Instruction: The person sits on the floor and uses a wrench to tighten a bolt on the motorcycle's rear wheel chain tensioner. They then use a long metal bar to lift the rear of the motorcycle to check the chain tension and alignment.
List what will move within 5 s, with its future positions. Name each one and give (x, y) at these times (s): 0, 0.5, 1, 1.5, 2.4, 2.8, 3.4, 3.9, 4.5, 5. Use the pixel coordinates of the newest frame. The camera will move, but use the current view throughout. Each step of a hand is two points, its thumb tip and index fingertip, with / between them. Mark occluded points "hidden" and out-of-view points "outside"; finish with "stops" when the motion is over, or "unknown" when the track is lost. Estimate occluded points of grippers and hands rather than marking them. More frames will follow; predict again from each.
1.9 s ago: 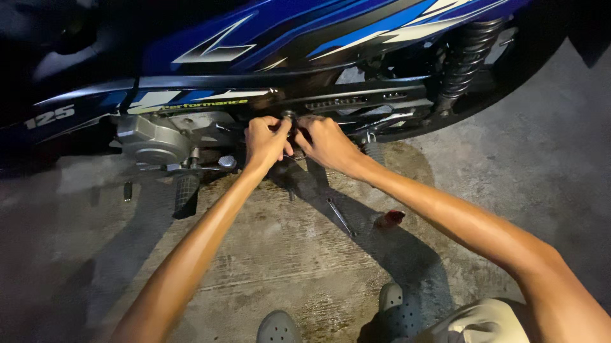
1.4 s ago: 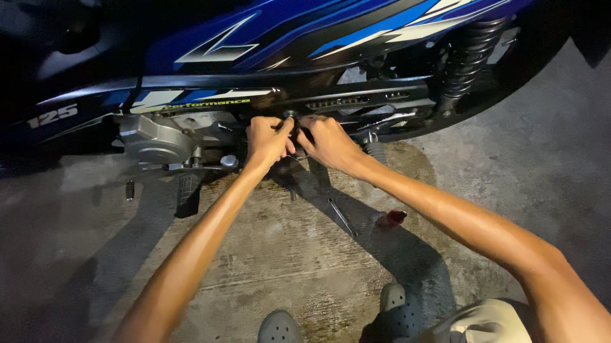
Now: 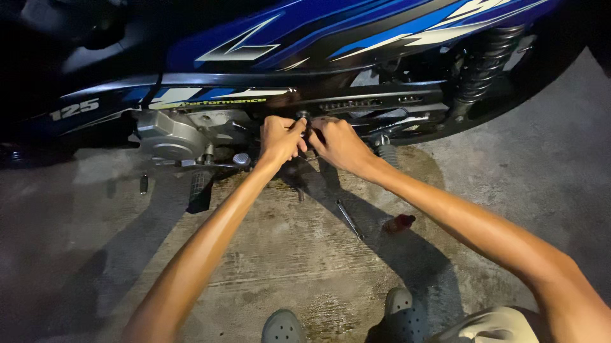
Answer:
silver metal wrench: (350, 219) (350, 219) (350, 219) (350, 219) (350, 219) (345, 219) (334, 201) (327, 193) (320, 123) (320, 119)
left hand: (305, 120)/(305, 137) (305, 120)/(304, 137) (305, 119)/(304, 131) (304, 122)/(305, 136) (310, 122)/(306, 138) (321, 197)/(323, 194) (312, 229)/(308, 222) (303, 159)/(296, 161) (300, 117)/(291, 126) (300, 119)/(287, 122)
right hand: (311, 135)/(315, 132) (310, 134)/(313, 130) (309, 135)/(311, 132) (308, 137)/(311, 134) (328, 211)/(329, 196) (342, 216)/(345, 215) (340, 218)/(340, 213) (337, 210)/(331, 206) (341, 131)/(338, 125) (337, 125)/(333, 122)

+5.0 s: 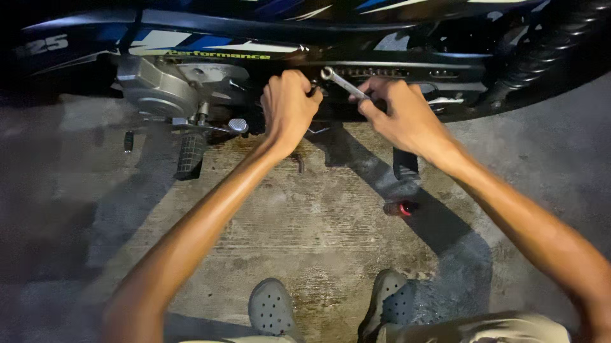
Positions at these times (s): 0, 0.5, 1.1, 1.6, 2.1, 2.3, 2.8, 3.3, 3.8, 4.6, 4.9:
silver metal wrench: (356, 91) (363, 90) (377, 76) (380, 72) (364, 74) (357, 77) (330, 83) (349, 78) (366, 80) stops
left hand: (320, 92)/(306, 94) (318, 94)/(304, 109) (322, 93)/(312, 100) (319, 92)/(309, 107) (318, 97)/(307, 108) (305, 96)/(303, 99) (310, 99)/(307, 94) (312, 96)/(306, 100) (313, 93)/(306, 98) stops
right hand: (364, 104)/(358, 100) (366, 105)/(363, 89) (367, 83)/(365, 74) (369, 76)/(364, 71) (358, 77)/(353, 73) (350, 79)/(347, 75) (328, 87)/(327, 79) (346, 81)/(340, 75) (356, 79)/(348, 76) (385, 77)/(389, 65) (384, 81)/(374, 71)

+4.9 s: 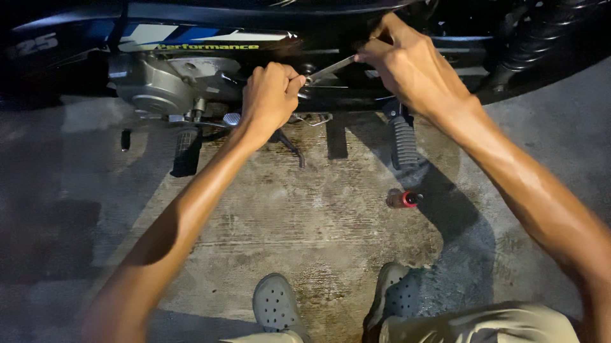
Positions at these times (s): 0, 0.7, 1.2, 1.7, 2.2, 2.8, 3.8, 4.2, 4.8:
silver metal wrench: (348, 61) (341, 54) (350, 70) (348, 84) (353, 75) (340, 69) (338, 63) (346, 68) (349, 76)
right hand: (375, 63)/(365, 53) (367, 55)/(357, 42) (378, 66)/(373, 58) (363, 86)/(377, 83) (366, 80)/(372, 68) (351, 69)/(356, 52) (348, 62)/(371, 48) (356, 68)/(374, 58) (362, 80)/(377, 70)

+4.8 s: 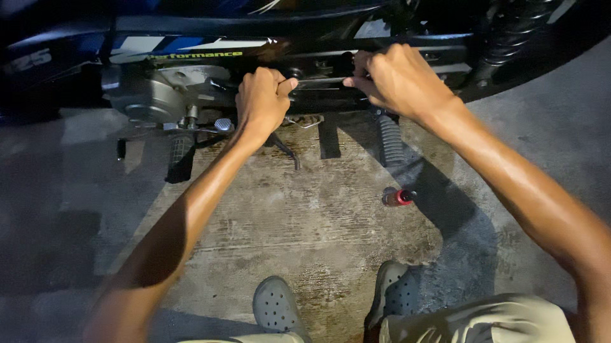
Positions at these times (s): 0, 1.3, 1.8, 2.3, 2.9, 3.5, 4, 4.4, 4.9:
silver metal wrench: (337, 80) (320, 69) (336, 76) (331, 71) (335, 79) (334, 79) (334, 80) (333, 85) (334, 89)
left hand: (295, 81)/(284, 92) (292, 87)/(285, 96) (295, 84)/(283, 92) (292, 83)/(281, 95) (294, 84)/(285, 95) (278, 89)/(281, 80) (276, 92)/(279, 85) stops
right hand: (348, 83)/(363, 73) (327, 64)/(342, 61) (348, 77)/(369, 69) (342, 69)/(365, 63) (345, 82)/(368, 80) (345, 84)/(366, 82) (342, 85)/(361, 81) (342, 94)/(358, 95) (343, 97)/(361, 92)

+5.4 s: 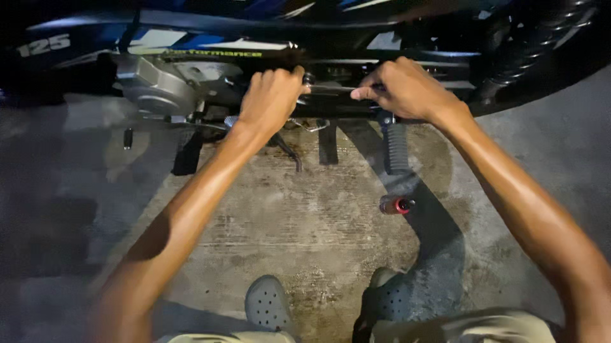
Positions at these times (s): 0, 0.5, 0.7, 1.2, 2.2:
silver metal wrench: (347, 89) (350, 83) (344, 88) (327, 170) (360, 209)
left hand: (307, 87)/(293, 78) (304, 84)/(296, 79) (294, 82)/(289, 75) (311, 154)/(306, 158) (354, 204)/(328, 211)
right hand: (355, 96)/(361, 90) (360, 92)/(368, 83) (357, 101)/(370, 97) (330, 184)/(329, 176) (367, 212)/(376, 223)

